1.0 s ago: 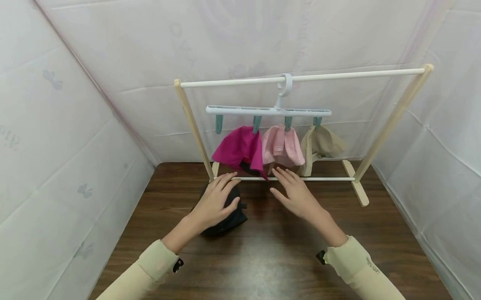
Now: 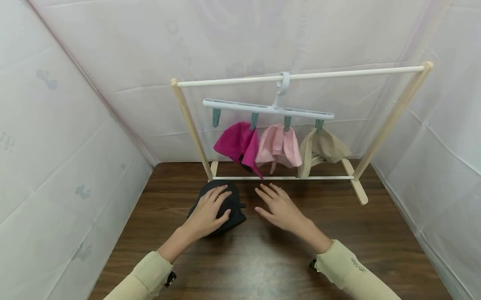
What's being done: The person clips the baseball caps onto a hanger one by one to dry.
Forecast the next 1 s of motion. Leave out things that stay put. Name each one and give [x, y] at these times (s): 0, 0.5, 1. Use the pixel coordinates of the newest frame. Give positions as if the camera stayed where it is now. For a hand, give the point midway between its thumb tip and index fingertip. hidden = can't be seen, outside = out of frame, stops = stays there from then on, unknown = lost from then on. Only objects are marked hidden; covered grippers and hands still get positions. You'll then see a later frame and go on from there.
left hand: [224, 202] [216, 209] [214, 227]
right hand: [250, 199] [240, 212] [226, 228]

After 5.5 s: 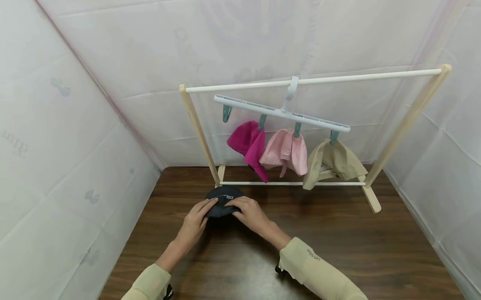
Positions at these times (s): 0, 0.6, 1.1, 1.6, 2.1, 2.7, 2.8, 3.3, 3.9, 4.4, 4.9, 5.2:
black baseball cap: [223, 203] [223, 202] [222, 202] [221, 202] [221, 203] [222, 197] [222, 196] [225, 187] [219, 178] [214, 167] [209, 156] [210, 149]
left hand: [207, 208] [207, 208] [208, 210] [207, 202] [207, 199] [211, 192] [211, 190] [211, 179] [201, 164] [198, 152] [191, 139] [190, 132]
right hand: [221, 210] [221, 208] [221, 208] [219, 201] [219, 198] [220, 189] [221, 187] [225, 179] [223, 170] [220, 159] [216, 144] [216, 135]

